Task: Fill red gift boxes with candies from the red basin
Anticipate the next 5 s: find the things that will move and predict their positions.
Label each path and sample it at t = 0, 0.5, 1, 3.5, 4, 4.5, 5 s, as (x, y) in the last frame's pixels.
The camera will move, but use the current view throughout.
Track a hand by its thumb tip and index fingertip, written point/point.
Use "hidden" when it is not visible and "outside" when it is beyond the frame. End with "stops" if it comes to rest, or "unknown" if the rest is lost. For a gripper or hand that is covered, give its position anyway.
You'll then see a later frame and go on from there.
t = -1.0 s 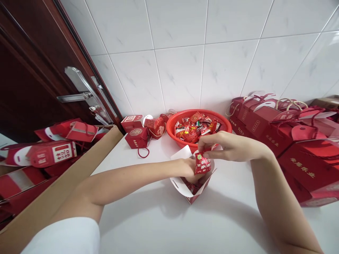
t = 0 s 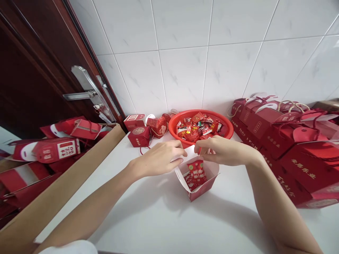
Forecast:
red gift box with gold emblem and cord handles: (139, 137) (139, 137) (139, 137) (139, 137) (139, 137) (139, 136) (147, 140)
left hand: (182, 158)/(185, 161) (181, 162)/(183, 156) (182, 166)/(185, 157) (174, 148)/(175, 141) (155, 132)/(156, 128) (140, 131)/(136, 125) (142, 135)/(144, 130)
right hand: (203, 155)/(200, 159) (214, 161)/(216, 159) (218, 174)/(217, 161) unknown

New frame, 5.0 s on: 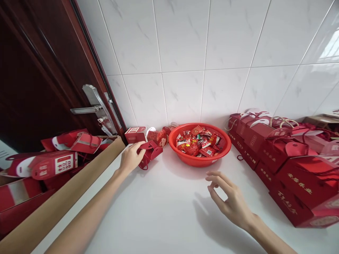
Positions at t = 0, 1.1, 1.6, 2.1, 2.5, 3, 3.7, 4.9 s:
red gift box with gold emblem and cord handles: (149, 153) (184, 183) (184, 188) (179, 194) (187, 196) (186, 194) (196, 186) (196, 186)
left hand: (144, 148)/(146, 143) (186, 162)/(188, 164) (183, 160)/(178, 167) (185, 169)/(190, 171) (188, 180)/(187, 170) (166, 187)/(185, 166) (178, 175)/(184, 159) (197, 161)/(199, 158)

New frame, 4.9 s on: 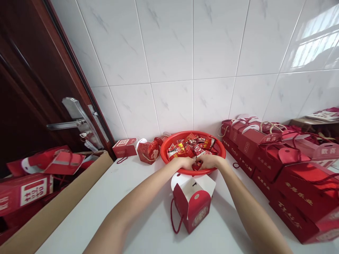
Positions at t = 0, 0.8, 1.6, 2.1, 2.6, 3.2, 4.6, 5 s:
left hand: (192, 174)/(194, 170) (200, 154)/(198, 150) (195, 144)/(192, 144) (196, 147)/(195, 149) (195, 148)/(192, 150) (195, 148)/(191, 151) (184, 172)/(182, 166) (189, 154)/(190, 145)
right hand: (201, 171)/(196, 169) (195, 147)/(196, 149) (197, 149)/(197, 145) (197, 149)/(196, 144) (198, 148)/(197, 143) (198, 147)/(199, 142) (199, 146)/(204, 141) (199, 145)/(202, 141)

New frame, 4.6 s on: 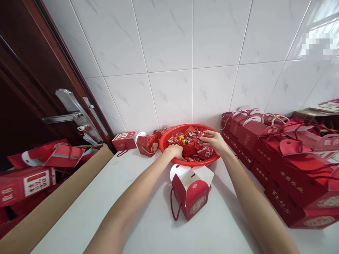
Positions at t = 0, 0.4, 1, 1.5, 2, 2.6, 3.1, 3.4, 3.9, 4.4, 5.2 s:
handful of red wrapped candies: hidden hidden hidden hidden (201, 140) (196, 150) (190, 164) (188, 189) stops
left hand: (183, 164)/(181, 158) (188, 147)/(190, 137) (189, 146)/(185, 135) (189, 137)/(187, 133) (185, 138)/(185, 134) (189, 169)/(189, 169) (175, 187)/(183, 173) (175, 189)/(182, 173) (177, 182)/(182, 172) (183, 159)/(186, 158) (194, 139)/(193, 142)
right hand: (198, 138)/(203, 134) (198, 138)/(201, 133) (197, 140)/(199, 134) (196, 141)/(198, 135) (196, 139)/(198, 135) (191, 153)/(188, 148) (184, 174)/(180, 173) (192, 170)/(185, 167) (201, 152)/(199, 150) (200, 140)/(204, 144) (192, 137)/(192, 137)

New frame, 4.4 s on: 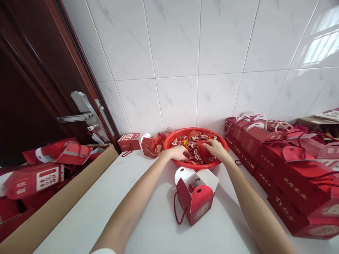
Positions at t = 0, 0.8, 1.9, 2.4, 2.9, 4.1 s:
red gift box with gold emblem and cord handles: (195, 200) (195, 200) (196, 202) (194, 210) (192, 210) (187, 202)
small bunch of red wrapped candies: hidden (198, 143) (189, 198) (189, 198) hidden hidden
left hand: (186, 162)/(189, 160) (198, 142)/(196, 145) (178, 189)/(183, 178) (181, 202)/(180, 189) (183, 200)/(187, 184) (186, 210)/(181, 192)
right hand: (203, 144)/(207, 148) (196, 140)/(196, 140) (202, 173)/(195, 173) (199, 197)/(209, 182) (201, 228)/(203, 204) (197, 191)/(187, 177)

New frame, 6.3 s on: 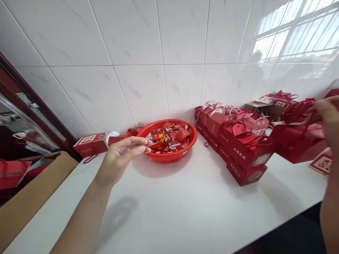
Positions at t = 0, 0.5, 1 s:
red gift box with gold emblem and cord handles: (298, 143) (277, 155) (269, 156)
left hand: (147, 146)/(148, 144) (149, 150)/(151, 147) (161, 161)/(164, 161)
right hand: (302, 108)/(302, 109) (285, 127)/(290, 129) (262, 137)/(264, 137)

